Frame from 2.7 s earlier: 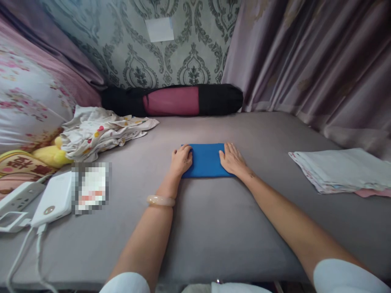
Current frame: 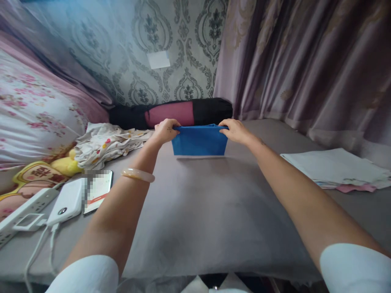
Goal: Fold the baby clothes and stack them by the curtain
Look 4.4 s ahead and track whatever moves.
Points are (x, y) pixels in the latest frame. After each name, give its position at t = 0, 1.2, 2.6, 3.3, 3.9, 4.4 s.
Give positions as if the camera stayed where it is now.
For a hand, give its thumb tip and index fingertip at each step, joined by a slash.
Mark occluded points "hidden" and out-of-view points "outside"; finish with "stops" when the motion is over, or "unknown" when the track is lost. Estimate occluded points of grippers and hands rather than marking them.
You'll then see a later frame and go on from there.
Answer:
blue baby garment: (200, 141) (199, 160) stops
left hand: (178, 132)/(181, 128) (193, 156)/(193, 156) (199, 154)/(198, 149) (196, 155)/(194, 149) (192, 154)/(185, 149) (187, 153)/(179, 149)
right hand: (221, 131)/(217, 128) (211, 158)/(206, 157) (201, 156)/(198, 150) (202, 156)/(201, 149) (206, 155)/(209, 148) (213, 152)/(216, 146)

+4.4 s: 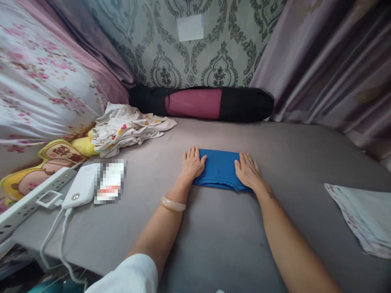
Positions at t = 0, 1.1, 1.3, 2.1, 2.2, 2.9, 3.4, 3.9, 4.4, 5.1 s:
left hand: (205, 156)/(197, 147) (211, 159)/(200, 150) (218, 163)/(207, 152) (179, 141)/(187, 146) (175, 141)/(182, 145) (173, 143)/(180, 145) (173, 145)/(178, 145) (173, 145)/(178, 145) (173, 145)/(177, 145) (176, 144)/(181, 145)
right hand: (238, 161)/(241, 153) (232, 162)/(239, 154) (228, 164)/(235, 156) (215, 170)/(220, 159) (215, 170)/(220, 159) (205, 161)/(211, 151) (191, 157)/(199, 148) (189, 155)/(195, 146) (186, 157)/(191, 149) (187, 165)/(188, 156)

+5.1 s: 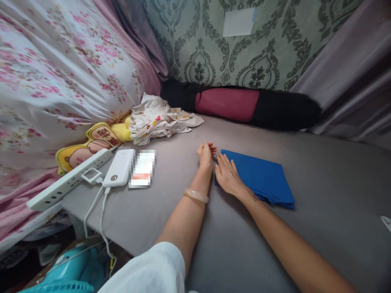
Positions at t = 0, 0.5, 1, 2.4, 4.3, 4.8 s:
blue baby garment: (254, 177) (254, 177) (254, 177) (254, 178) (337, 208) outside
left hand: (206, 142)/(212, 145) (232, 158)/(237, 155) (237, 163)/(238, 156) (237, 160)/(233, 153) (293, 174)/(279, 171) outside
right hand: (217, 166)/(216, 157) (235, 167)/(239, 156) (246, 166)/(249, 156) (272, 170)/(271, 163) (352, 199)/(353, 202) outside

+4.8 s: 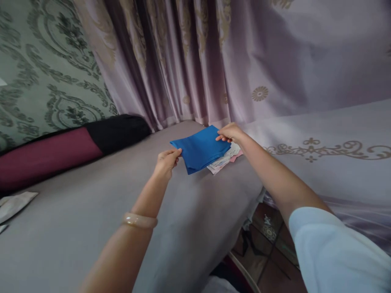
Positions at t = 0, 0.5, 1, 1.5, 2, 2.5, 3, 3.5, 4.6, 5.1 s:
blue baby garment: (200, 149) (222, 139) (222, 143) (223, 146) (220, 147) stops
left hand: (185, 148)/(181, 154) (210, 144)/(208, 149) (211, 150)/(209, 154) (195, 165)/(192, 166) (159, 197)/(158, 195) (152, 202)/(152, 200) (149, 203)/(151, 200) (149, 200)/(151, 200) outside outside
right hand: (217, 133)/(217, 136) (233, 127)/(233, 129) (234, 133)/(234, 133) (232, 139)/(234, 138) (226, 135)/(228, 134) (226, 136)/(229, 135) (212, 148)/(215, 143) (202, 149)/(204, 144) (142, 200)/(143, 189) (142, 200)/(141, 190)

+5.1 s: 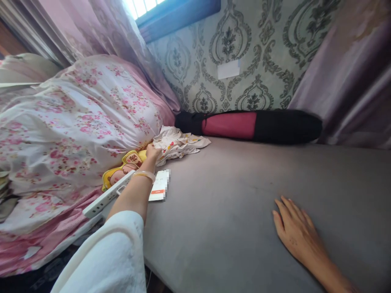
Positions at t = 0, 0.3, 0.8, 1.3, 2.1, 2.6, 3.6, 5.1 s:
white patterned long-sleeve baby shirt: (180, 142) (180, 141) (180, 139) (189, 136) (252, 152) (252, 150) (295, 190) (247, 156)
right hand: (277, 214)/(275, 201) (278, 213)/(276, 202) (277, 213)/(275, 201) (277, 213)/(276, 202) (280, 205)/(269, 196) (268, 164)/(265, 165) outside/(390, 164) (375, 128)/(360, 135)

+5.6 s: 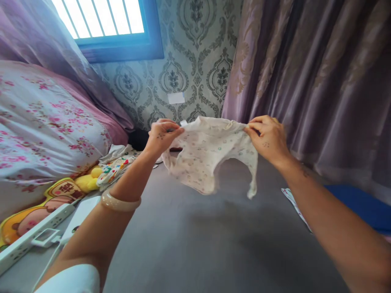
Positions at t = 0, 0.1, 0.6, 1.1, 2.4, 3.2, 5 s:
white patterned long-sleeve baby shirt: (205, 153) (216, 159) (211, 159) (210, 205) (208, 202) (207, 201) (210, 198)
left hand: (184, 130)/(181, 131) (184, 130)/(182, 133) (177, 132)/(178, 133) (172, 145)/(171, 149) (191, 170)/(190, 170) (193, 168)/(189, 172) (165, 180)/(160, 179)
right hand: (244, 128)/(242, 132) (245, 127)/(243, 130) (244, 129)/(241, 131) (242, 145)/(240, 148) (221, 170)/(221, 171) (221, 170)/(221, 167) (264, 176)/(263, 174)

